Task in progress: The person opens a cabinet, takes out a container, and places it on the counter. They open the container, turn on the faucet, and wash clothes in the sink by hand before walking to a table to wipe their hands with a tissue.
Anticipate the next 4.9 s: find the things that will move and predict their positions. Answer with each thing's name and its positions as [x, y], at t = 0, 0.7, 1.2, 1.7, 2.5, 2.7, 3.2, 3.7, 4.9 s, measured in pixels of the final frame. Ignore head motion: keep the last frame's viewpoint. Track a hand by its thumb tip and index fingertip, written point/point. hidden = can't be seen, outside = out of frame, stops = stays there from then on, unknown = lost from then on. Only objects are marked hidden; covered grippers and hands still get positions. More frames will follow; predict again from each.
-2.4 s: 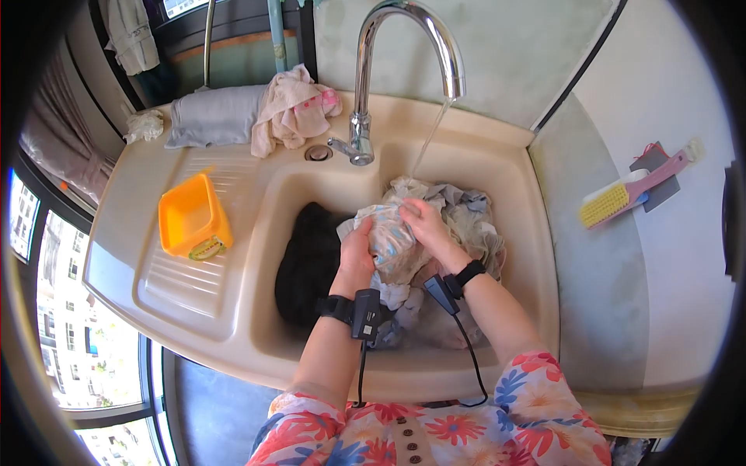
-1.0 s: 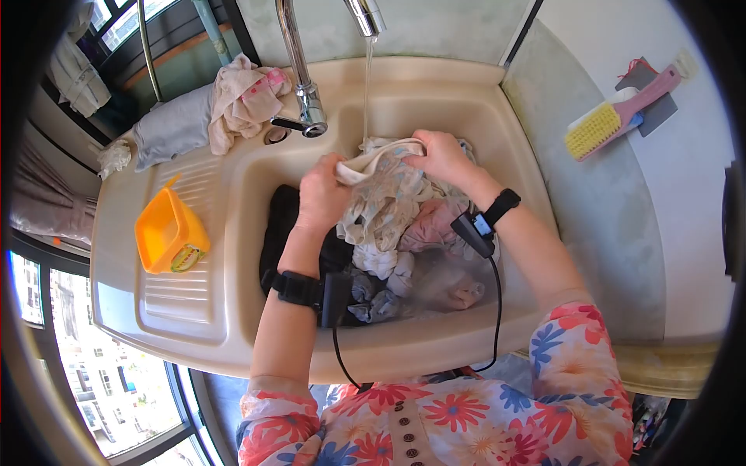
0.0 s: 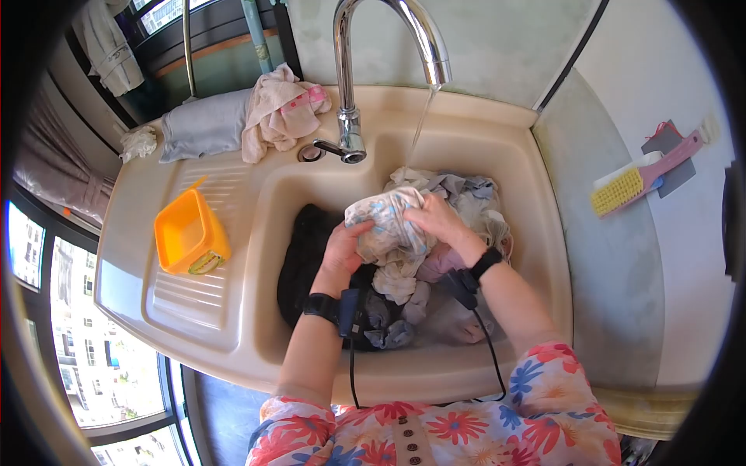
white garment with blue pattern: [387, 224] [378, 243] [392, 245] [397, 248] [409, 233] [401, 234] [386, 236] [401, 219] [369, 225]
left hand: [370, 220]/[374, 211] [362, 222]/[378, 219] [373, 219]/[375, 222] [382, 224]/[397, 225] [400, 252]/[395, 241] [375, 217]/[379, 218] [369, 227]/[381, 228] [396, 239]/[383, 208] [340, 194]/[341, 193]
right hand: [403, 217]/[399, 209] [359, 223]/[373, 226] [405, 200]/[410, 201] [380, 207]/[390, 215] [412, 194]/[416, 198] [409, 190]/[413, 194] [355, 231]/[371, 238] [420, 202]/[427, 204] [411, 228]/[407, 223]

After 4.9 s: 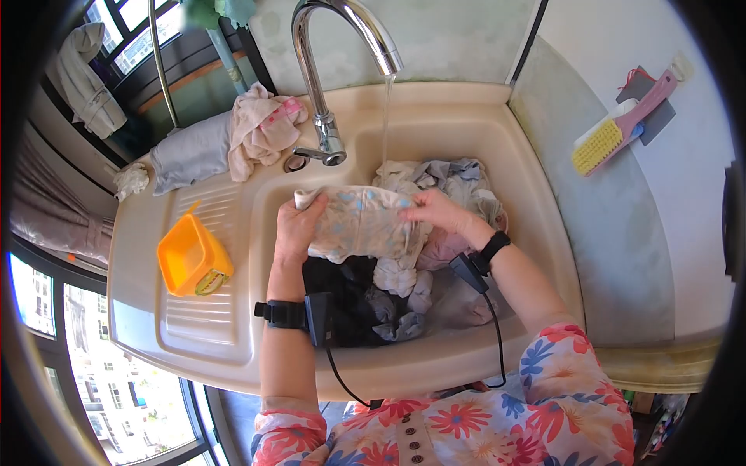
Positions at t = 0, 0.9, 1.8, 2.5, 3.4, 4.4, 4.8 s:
white garment with blue pattern: [359, 221] [383, 248] [348, 230] [374, 201] [376, 209] [385, 225] [390, 229]
left hand: [325, 195]/[327, 195] [373, 221]/[372, 212] [327, 239]/[340, 235] [393, 231]/[369, 197] [400, 239]/[350, 201] [408, 253]/[400, 249] [403, 254]/[404, 239]
right hand: [400, 218]/[396, 214] [360, 219]/[363, 225] [338, 226]/[348, 225] [360, 197]/[360, 178] [368, 199]/[366, 191] [365, 209]/[370, 201] [377, 237]/[369, 220]

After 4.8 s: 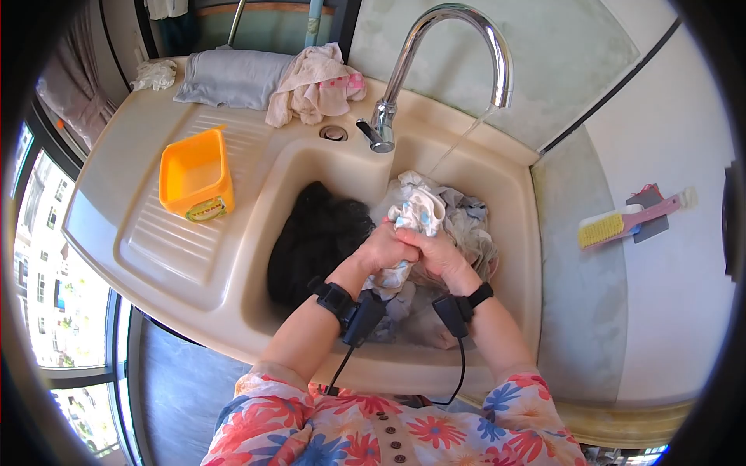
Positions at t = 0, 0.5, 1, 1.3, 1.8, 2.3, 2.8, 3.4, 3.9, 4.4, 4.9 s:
white garment with blue pattern: [410, 231] [444, 203] [418, 237] [403, 242] [422, 232] [111, 216] [86, 188] [90, 194] [99, 191] [95, 198] [95, 198]
left hand: [413, 257]/[416, 245] [420, 239]/[425, 246] [392, 213]/[397, 220] [409, 233]/[396, 235] [424, 221]/[400, 212] [63, 171]/[65, 176] [63, 198]/[64, 207] [87, 217]/[88, 205] [81, 213]/[77, 203] [121, 248]/[120, 231] [265, 277]/[268, 261]
right hand: [400, 233]/[394, 214] [451, 185]/[457, 170] [410, 230]/[411, 221] [412, 230]/[401, 227] [433, 263]/[395, 272] [418, 303]/[406, 299] [429, 302]/[422, 298] [449, 293]/[445, 291] [435, 331]/[436, 317] [449, 313]/[445, 308] [448, 283]/[445, 267]

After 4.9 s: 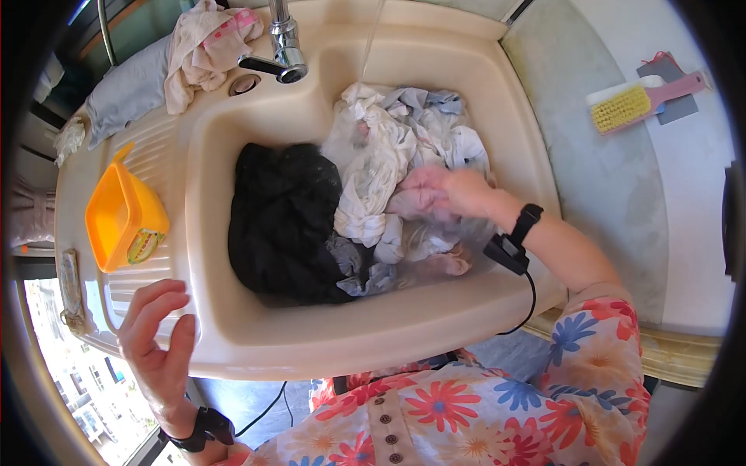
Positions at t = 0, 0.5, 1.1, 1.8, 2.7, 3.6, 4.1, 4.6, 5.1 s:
dark gray garment: hidden [474, 177] [473, 180] [509, 173] [391, 159] [277, 177] stops
light gray bra: hidden [448, 186] [448, 186] [448, 186] [448, 186] [464, 144] [451, 144] [401, 157] [376, 190]
pink and gray garment: [425, 196] [439, 233] [454, 252] stops
left hand: [188, 319]/[182, 301] [341, 259]/[351, 235] [392, 248]/[398, 222] [400, 233]/[401, 205] [355, 137]/[351, 130] [374, 193]/[370, 168] [398, 144]/[402, 148] [365, 114]/[379, 115] [315, 221]/[314, 221]
right hand: [440, 203]/[431, 184] [446, 246]/[433, 226] [469, 196]/[468, 179] [516, 157]/[509, 153] [454, 163]/[454, 155] [503, 125]/[496, 114] [489, 116]/[488, 121] [465, 163]/[467, 152] [455, 200]/[444, 194]

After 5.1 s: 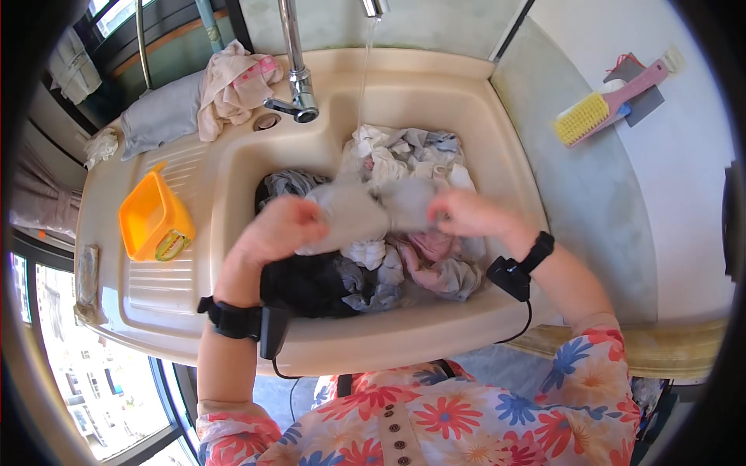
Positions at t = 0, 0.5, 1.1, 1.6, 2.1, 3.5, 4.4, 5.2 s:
light gray bra: [373, 210] [374, 228] [376, 256] [366, 246] [363, 252] [362, 255] [357, 249] [360, 239]
left hand: [321, 231]/[320, 232] [339, 213]/[334, 205] [316, 267]/[321, 262] [278, 317]/[275, 322] [291, 307]/[288, 310] [288, 276]/[291, 270] [271, 247]/[265, 231] [303, 246]/[303, 225]
right hand: [444, 221]/[435, 216] [415, 199]/[409, 193] [454, 242]/[448, 242] [482, 214]/[467, 183] [424, 218]/[423, 208] [428, 267]/[429, 258] [441, 228]/[437, 217] [423, 185]/[420, 173]

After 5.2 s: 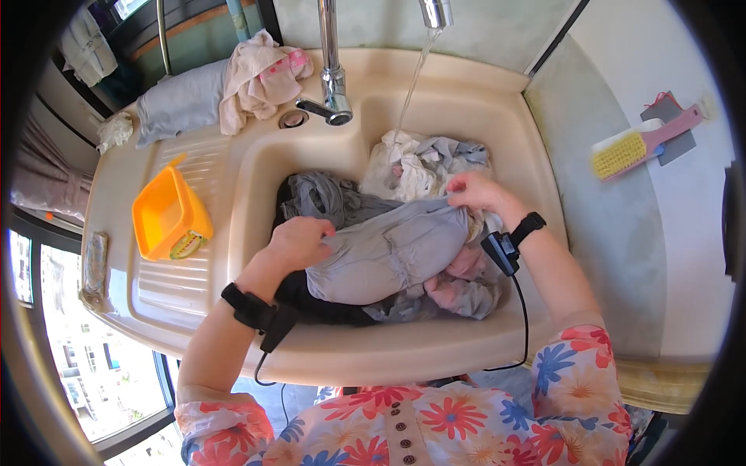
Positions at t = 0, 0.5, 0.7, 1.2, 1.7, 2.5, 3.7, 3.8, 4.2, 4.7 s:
light gray bra: [385, 250] [377, 252] [375, 236] [374, 208] [377, 234] [405, 211] [383, 201] [383, 207] [368, 209] [370, 228]
left hand: [327, 255]/[328, 233] [325, 245]/[320, 242] [328, 212]/[326, 204] [352, 179]/[364, 178] [361, 191]/[374, 189] [393, 215]/[387, 187] [356, 180]/[336, 169] [362, 180]/[326, 137] [335, 172]/[340, 159] [331, 174]/[356, 173]
right hand: [452, 199]/[449, 186] [404, 249]/[384, 214] [414, 227]/[408, 213] [376, 174]/[373, 159] [357, 198]/[368, 202] [397, 199]/[394, 185] [376, 152]/[392, 155] [361, 161]/[374, 162] [393, 217]/[393, 185] [348, 206]/[351, 189]

